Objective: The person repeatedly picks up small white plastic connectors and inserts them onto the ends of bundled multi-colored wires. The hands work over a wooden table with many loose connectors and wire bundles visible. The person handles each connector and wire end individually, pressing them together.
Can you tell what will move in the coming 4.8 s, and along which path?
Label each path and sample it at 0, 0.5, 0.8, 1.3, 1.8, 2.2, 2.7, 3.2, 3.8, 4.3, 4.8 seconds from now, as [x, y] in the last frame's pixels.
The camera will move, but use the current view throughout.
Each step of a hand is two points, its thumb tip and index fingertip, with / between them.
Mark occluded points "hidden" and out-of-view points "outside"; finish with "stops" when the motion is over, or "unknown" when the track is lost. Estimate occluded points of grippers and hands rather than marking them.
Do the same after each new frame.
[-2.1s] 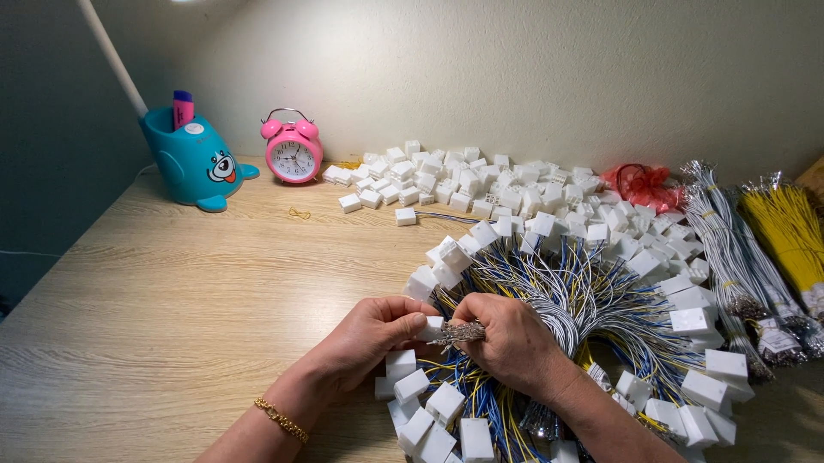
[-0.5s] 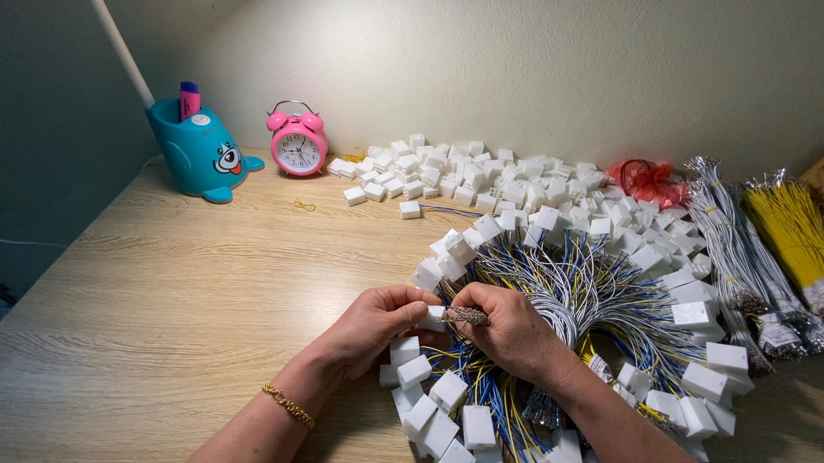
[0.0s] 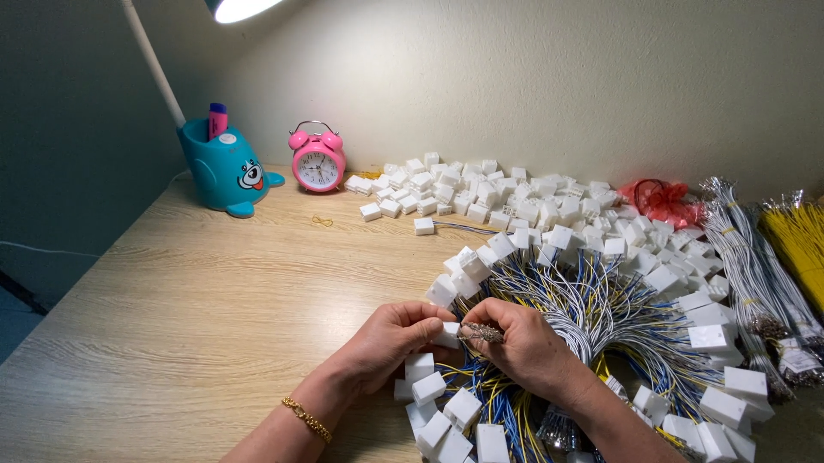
bunch of grey wires with metal terminals: [484, 332] [489, 327] [534, 332] [483, 317] [476, 320] [481, 312] [469, 333] [491, 307] stops
white plastic connector: [447, 334] [448, 337] [444, 331] [449, 326] [455, 321] [459, 317] [468, 309] [461, 315] stops
left hand: [443, 325]/[454, 322] [446, 324]/[457, 323] [445, 314]/[448, 314] [446, 320]/[451, 313] [452, 324]/[452, 322] [446, 313]/[451, 309] [445, 312]/[461, 300] [467, 415]/[469, 379] [439, 345]/[453, 356] [448, 392]/[465, 353] [441, 385]/[458, 349]
right hand: [465, 336]/[467, 337] [469, 328]/[470, 330] [494, 317]/[485, 306] [464, 331]/[466, 344] [459, 332]/[471, 348] [466, 317]/[471, 333] [467, 336]/[471, 346] [478, 317]/[494, 333] stops

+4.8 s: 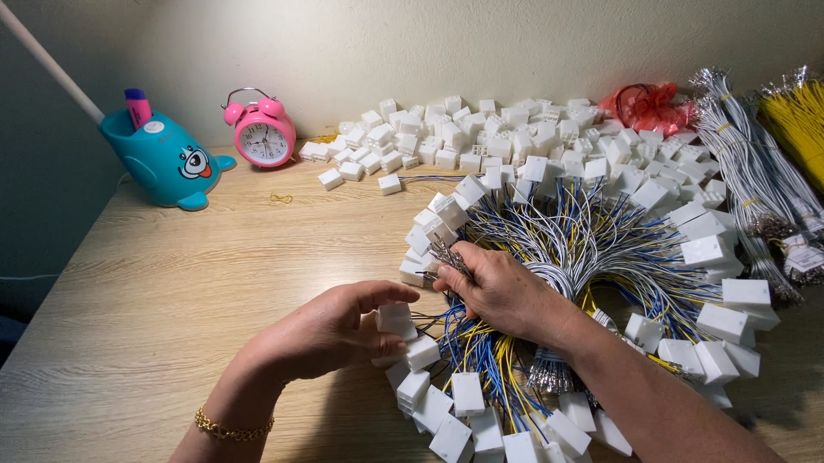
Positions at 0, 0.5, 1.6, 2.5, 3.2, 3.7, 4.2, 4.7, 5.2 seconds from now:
bunch of grey wires with metal terminals: [449, 257] [449, 257] [448, 264] [444, 267] [439, 278] stops
white plastic connector: [397, 322] [416, 307] hidden [398, 291] [403, 288] [404, 288] [405, 284] [407, 282] [412, 286]
left hand: [402, 346]/[421, 305] [421, 325]/[435, 307] [420, 307]/[405, 301] [409, 297]/[414, 278] [402, 283]/[411, 272] [402, 283]/[411, 271] [402, 280]/[409, 268] [407, 289]/[402, 270] [417, 289]/[413, 271]
right hand: [436, 269]/[457, 285] [436, 270]/[462, 284] [439, 273]/[444, 289] [442, 273]/[443, 288] [438, 285]/[439, 286] [442, 287]/[439, 285] [441, 289]/[447, 289] [442, 285]/[442, 287] [436, 287]/[434, 287]

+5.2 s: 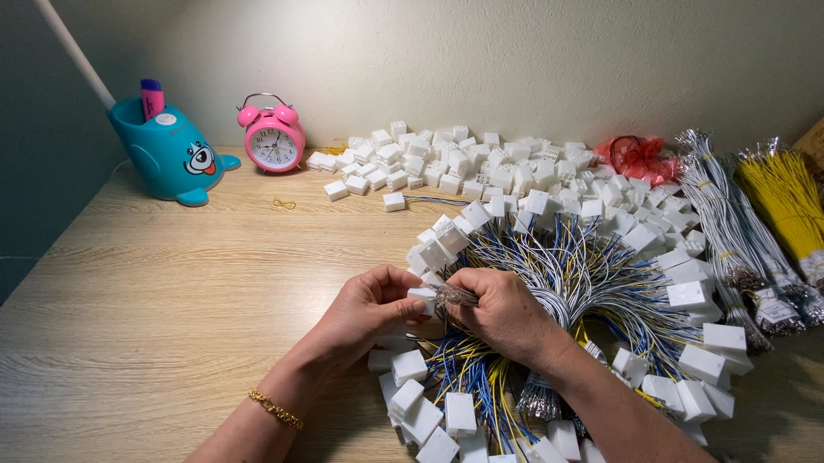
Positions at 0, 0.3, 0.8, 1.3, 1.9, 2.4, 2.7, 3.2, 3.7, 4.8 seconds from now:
bunch of grey wires with metal terminals: [456, 296] [454, 291] [456, 295] [456, 296] [456, 297] [456, 295] [454, 278] [443, 284] [435, 283] [459, 292]
left hand: [428, 305]/[423, 287] [426, 302]/[421, 286] [428, 306]/[423, 288] [426, 307]/[421, 290] [425, 304]/[422, 289] [425, 306]/[422, 290] [425, 299]/[417, 282] [418, 295]/[421, 280] [414, 287]/[413, 289] [417, 286]/[433, 278]
right hand: [448, 305]/[446, 304] [452, 303]/[450, 301] [450, 303]/[450, 301] [452, 304]/[450, 300] [458, 305]/[450, 304] [455, 302]/[447, 303] [447, 286]/[447, 294] [434, 299]/[441, 307] [430, 294]/[428, 291] [452, 291]/[450, 292]

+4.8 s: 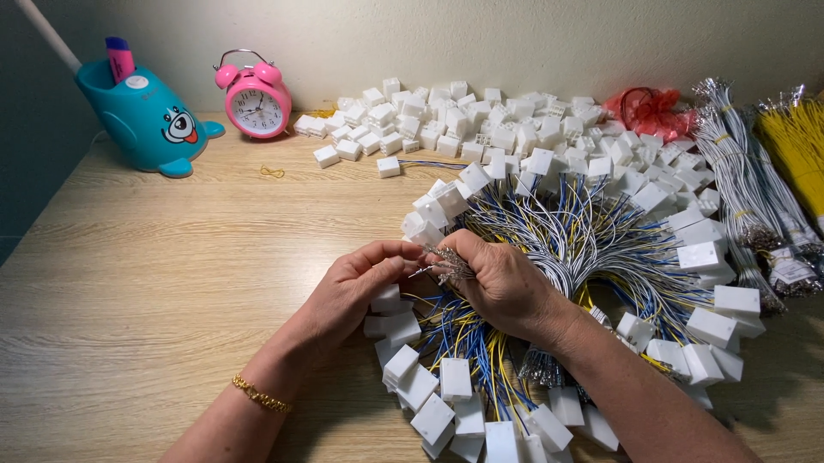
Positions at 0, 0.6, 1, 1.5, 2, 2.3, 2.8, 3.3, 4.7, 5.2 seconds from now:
white plastic connector: [385, 297] [386, 292] [394, 276] [399, 275] [407, 275] [409, 276] [412, 278] [413, 279] [414, 260] hidden
left hand: [405, 261]/[423, 252] [395, 307]/[411, 283] [403, 288]/[411, 262] [397, 283]/[409, 255] [406, 282]/[415, 253] [407, 281]/[417, 254] [411, 282]/[420, 256] [418, 286]/[423, 259] [405, 267]/[410, 243] [404, 323]/[391, 268]
right hand: [443, 266]/[441, 266] [449, 255]/[449, 260] [441, 276]/[437, 267] [448, 279]/[441, 269] [446, 279]/[439, 266] [445, 283]/[437, 271] [443, 281]/[437, 273] [441, 280]/[435, 275] [446, 265]/[428, 264] [434, 270]/[427, 272]

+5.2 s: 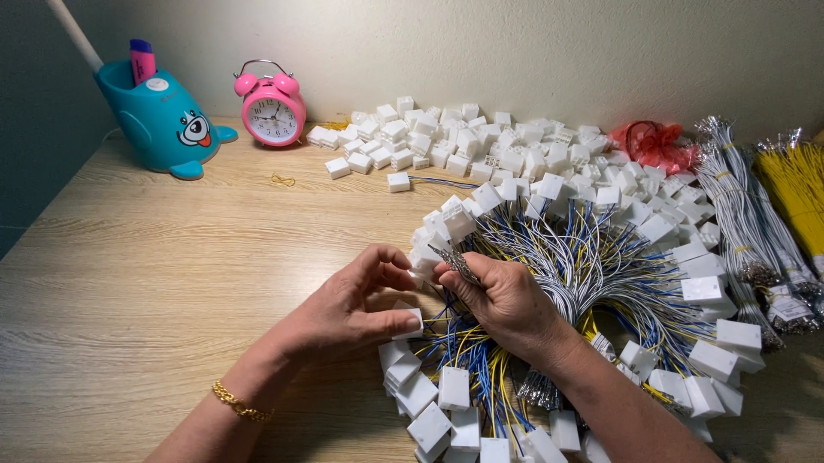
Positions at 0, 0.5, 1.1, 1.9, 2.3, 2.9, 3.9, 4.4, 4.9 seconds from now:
white plastic connector: [407, 323] [402, 312] [409, 274] [409, 280] [409, 283] [410, 283] [415, 282] stops
left hand: [422, 327]/[409, 274] [414, 336]/[406, 272] [414, 282]/[429, 255] [416, 267]/[415, 284] [414, 280]/[423, 274] [404, 282]/[423, 269] [407, 281]/[424, 263] [408, 264]/[425, 269] [411, 257]/[425, 271]
right hand: [451, 278]/[443, 280] [447, 274]/[439, 276] [440, 278]/[436, 274] [434, 287]/[456, 292] [439, 278]/[456, 290] [458, 290]/[463, 289] [458, 284]/[482, 288] [458, 289]/[473, 292] [440, 289]/[463, 290]

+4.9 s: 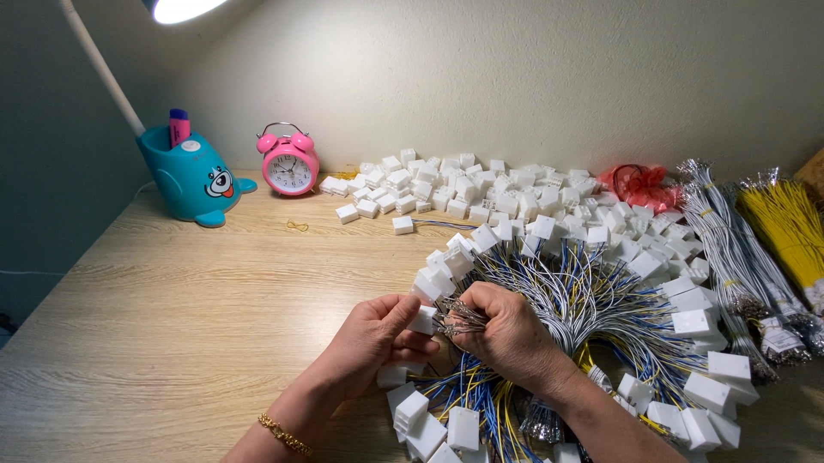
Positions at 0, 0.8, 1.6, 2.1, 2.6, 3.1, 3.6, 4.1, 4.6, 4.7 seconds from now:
bunch of grey wires with metal terminals: [463, 318] [461, 317] [461, 313] [463, 315] [465, 319] [466, 322] [467, 318] [467, 320] [472, 309] [482, 310]
left hand: [417, 298]/[431, 310] [426, 302]/[433, 325] [424, 304]/[432, 321] [428, 308]/[434, 322] [428, 312]/[437, 318] [432, 322]/[442, 321] [432, 320]/[444, 316] [438, 320]/[447, 314] [440, 315]/[447, 304] [433, 312]/[432, 294]
right hand: [445, 328]/[467, 328] [447, 324]/[472, 334] [448, 322]/[476, 333] [450, 324]/[479, 335] [456, 329]/[482, 336] [459, 333]/[483, 339] [456, 326]/[475, 334] [455, 330]/[459, 325] [458, 313]/[457, 316] [466, 305]/[458, 310]

